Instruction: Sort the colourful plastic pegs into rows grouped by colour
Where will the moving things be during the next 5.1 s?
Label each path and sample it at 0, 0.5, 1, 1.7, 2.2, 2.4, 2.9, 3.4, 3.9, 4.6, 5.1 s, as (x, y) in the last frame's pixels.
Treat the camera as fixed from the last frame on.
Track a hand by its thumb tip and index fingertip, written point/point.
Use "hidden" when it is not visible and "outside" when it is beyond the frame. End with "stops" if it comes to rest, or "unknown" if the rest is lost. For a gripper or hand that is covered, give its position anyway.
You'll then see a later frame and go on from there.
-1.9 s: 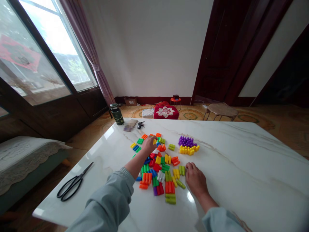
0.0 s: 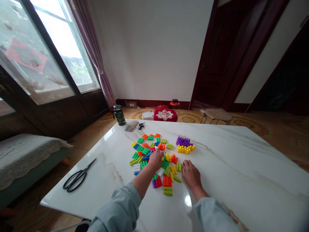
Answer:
yellow peg block: (165, 157) (169, 157) (181, 160) (194, 149) stops
small yellow peg block: hidden hidden (165, 163) (162, 171) (163, 171) (163, 171) (163, 171) (163, 170) (188, 166) (201, 154) (197, 150)
left hand: (163, 161)/(165, 156) (166, 157)/(165, 157) (169, 165)/(168, 163) (160, 173)/(164, 168) stops
right hand: (186, 167)/(183, 166) (184, 165)/(182, 161) (184, 160)/(184, 158) (195, 152)/(194, 148) (194, 152)/(195, 150) (195, 153)/(194, 151) (191, 155)/(191, 152) (163, 170)/(163, 169) (191, 165)/(193, 167) (199, 156)/(201, 154) (198, 153)/(197, 150)

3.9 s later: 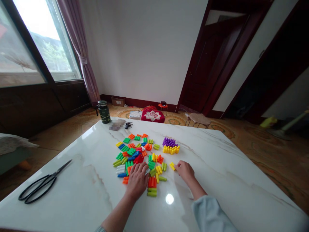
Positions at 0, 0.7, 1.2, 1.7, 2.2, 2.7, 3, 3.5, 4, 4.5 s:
small yellow peg block: (172, 166) (185, 154) (181, 151) stops
right hand: (175, 165)/(177, 167) (183, 156)/(184, 154) (182, 153)/(181, 150) (181, 153)/(181, 150) (180, 157)/(179, 153) (156, 161)/(150, 156) (156, 159)/(152, 152) (158, 161)/(153, 153) (155, 158)/(152, 155) (154, 159)/(148, 153)

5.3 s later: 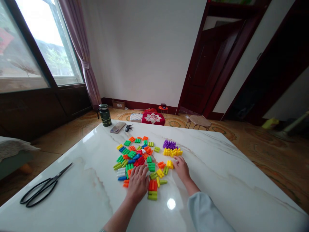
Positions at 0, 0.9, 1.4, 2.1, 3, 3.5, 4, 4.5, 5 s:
yellow three-peg block: (170, 164) (169, 163) (170, 160) (167, 155) stops
yellow two-peg block: (160, 173) (160, 173) (160, 173) (160, 173) (160, 173) (160, 173) (176, 162) (174, 157) (173, 155)
right hand: (174, 162)/(172, 158) (171, 164)/(171, 162) (171, 162)/(171, 161) (170, 159)/(169, 159) (166, 171)/(163, 169) (161, 174)/(161, 171) (175, 163)/(176, 162) (174, 159)/(175, 158) (174, 158)/(174, 158)

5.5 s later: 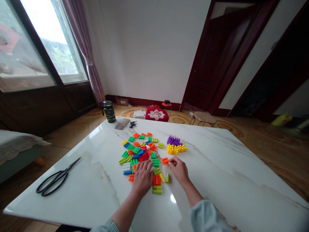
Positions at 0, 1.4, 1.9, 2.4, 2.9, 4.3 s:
single yellow peg: (162, 178) (181, 152) (182, 150) hidden hidden hidden
right hand: (171, 164)/(170, 163) (182, 153)/(181, 152) (182, 155)/(182, 153) (168, 168)/(170, 166) stops

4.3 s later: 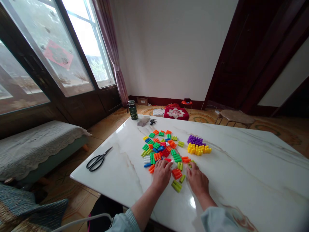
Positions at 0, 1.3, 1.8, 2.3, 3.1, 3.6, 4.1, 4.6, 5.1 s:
left hand: (169, 169)/(173, 164) (161, 138)/(160, 136) (162, 136)/(163, 133) (159, 136)/(164, 130) (164, 139)/(167, 136) (167, 137)/(172, 132) (168, 136)/(172, 132) (165, 158)/(167, 150) (177, 191)/(182, 183)

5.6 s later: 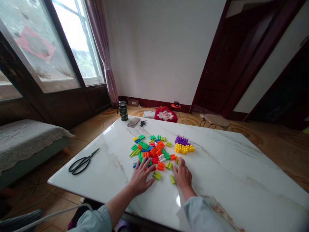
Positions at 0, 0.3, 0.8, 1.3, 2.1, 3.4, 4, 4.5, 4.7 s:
orange three-peg block: (173, 157) (173, 157) (174, 159) (176, 161) (180, 161) (181, 161) (173, 154) stops
right hand: (176, 165)/(177, 159) (177, 165)/(177, 163) (169, 149)/(168, 148) (174, 160)/(176, 155) (182, 162)/(183, 156) (181, 163)/(180, 158) (177, 167)/(174, 164) stops

